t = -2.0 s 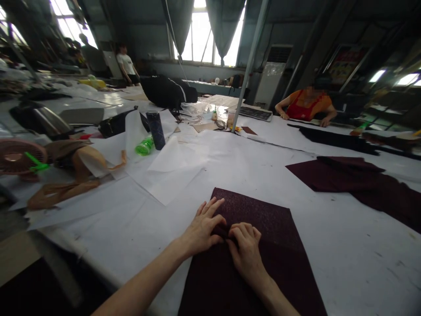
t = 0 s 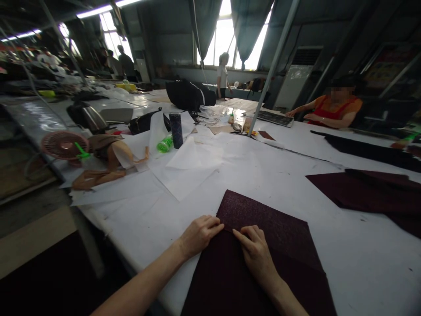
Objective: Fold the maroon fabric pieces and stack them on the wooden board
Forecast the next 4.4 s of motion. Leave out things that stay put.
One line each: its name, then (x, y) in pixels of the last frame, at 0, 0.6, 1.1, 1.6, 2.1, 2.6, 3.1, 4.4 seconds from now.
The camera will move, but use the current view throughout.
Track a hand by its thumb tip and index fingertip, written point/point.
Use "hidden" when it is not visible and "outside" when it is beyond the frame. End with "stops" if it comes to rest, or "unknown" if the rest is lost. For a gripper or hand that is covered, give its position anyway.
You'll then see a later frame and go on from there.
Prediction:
maroon fabric piece: (257, 279) (256, 278) (260, 285) (261, 292) (262, 298) (268, 301) (265, 301) (264, 304)
left hand: (217, 230)/(226, 227) (218, 232)/(225, 228) (219, 235)/(229, 226) (223, 242)/(236, 232) (235, 249)/(250, 238) (253, 258)/(267, 246) (273, 268)/(284, 256) (279, 273)/(291, 261)
right hand: (243, 237)/(232, 230) (243, 239)/(231, 231) (241, 240)/(231, 232) (254, 246)/(243, 239) (274, 256)/(262, 247) (291, 265)/(278, 255) (315, 278)/(299, 267) (323, 292)/(311, 273)

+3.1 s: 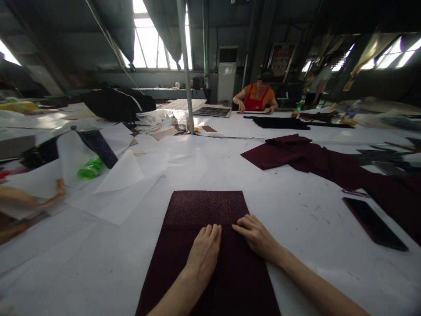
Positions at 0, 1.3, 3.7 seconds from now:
maroon fabric piece: (209, 270) (208, 270) (107, 242)
left hand: (214, 240)/(223, 226) (219, 241)/(227, 227) outside
right hand: (241, 231)/(232, 229) (246, 238)/(238, 229) unknown

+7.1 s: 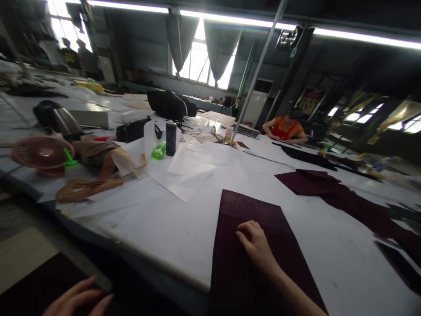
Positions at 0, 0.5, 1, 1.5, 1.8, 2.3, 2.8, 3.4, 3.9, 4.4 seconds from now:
maroon fabric piece: (263, 272) (262, 249) (263, 247) (265, 249) (263, 253) (258, 245) (258, 241) (257, 240) (259, 241) (263, 248)
right hand: (240, 231)/(239, 231) (240, 220)/(239, 218) (241, 221)/(240, 220) (244, 222)/(241, 216) (252, 225)/(251, 214) (270, 226)/(266, 217) (241, 216)/(235, 215) (242, 219)/(232, 214) (241, 219)/(232, 216) (246, 221)/(239, 219)

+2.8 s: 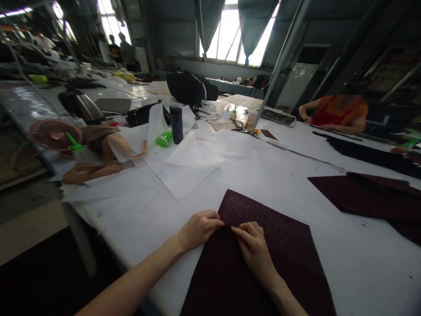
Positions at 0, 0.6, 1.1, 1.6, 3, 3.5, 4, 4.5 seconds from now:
maroon fabric piece: (257, 279) (256, 277) (259, 281) (264, 291) (273, 306) (277, 306) (279, 299) (280, 300)
left hand: (219, 224)/(225, 227) (217, 230)/(224, 227) (211, 226)/(218, 224) (219, 240)/(232, 229) (253, 260)/(271, 251) (272, 270)/(285, 260) (283, 277)/(303, 270) (289, 279)/(310, 272)
right hand: (240, 234)/(232, 230) (240, 238)/(229, 228) (239, 238)/(228, 231) (246, 242)/(237, 236) (296, 269)/(283, 261) (320, 283)/(304, 275) (333, 291)/(315, 281) (345, 304)/(332, 290)

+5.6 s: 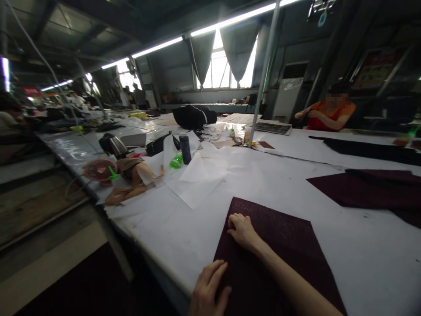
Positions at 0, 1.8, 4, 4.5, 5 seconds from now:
maroon fabric piece: (270, 276) (104, 289) outside (103, 260) (103, 260)
maroon fabric piece: hidden hidden hidden (238, 293) (259, 291)
left hand: (225, 287)/(227, 265) outside outside unknown
right hand: (230, 231)/(230, 229) (113, 234)/(130, 220) unknown

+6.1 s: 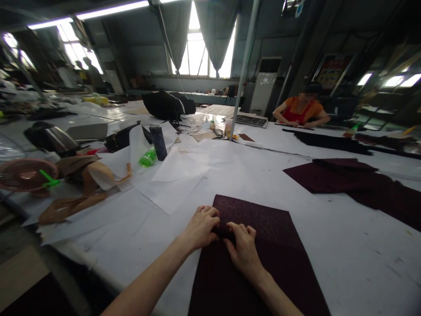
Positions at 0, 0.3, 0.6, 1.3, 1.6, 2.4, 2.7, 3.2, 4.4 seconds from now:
maroon fabric piece: (255, 279) (253, 281) (250, 278) (250, 269) (251, 271) (257, 280) (255, 283) (257, 283) (262, 284)
left hand: (218, 238)/(218, 231) (217, 238)/(216, 232) (217, 239)/(216, 233) (211, 229)/(217, 229) (212, 233)/(216, 232) (213, 240)/(221, 227) (216, 241)/(227, 228) (227, 246)/(239, 234) (268, 257)/(278, 244)
right hand: (231, 238)/(227, 229) (295, 254)/(300, 243) (262, 241)/(259, 230) (226, 231)/(219, 229) (227, 234)/(217, 230) (230, 235)/(222, 233) (243, 238)/(233, 235) (257, 242)/(248, 240) (302, 256)/(288, 250)

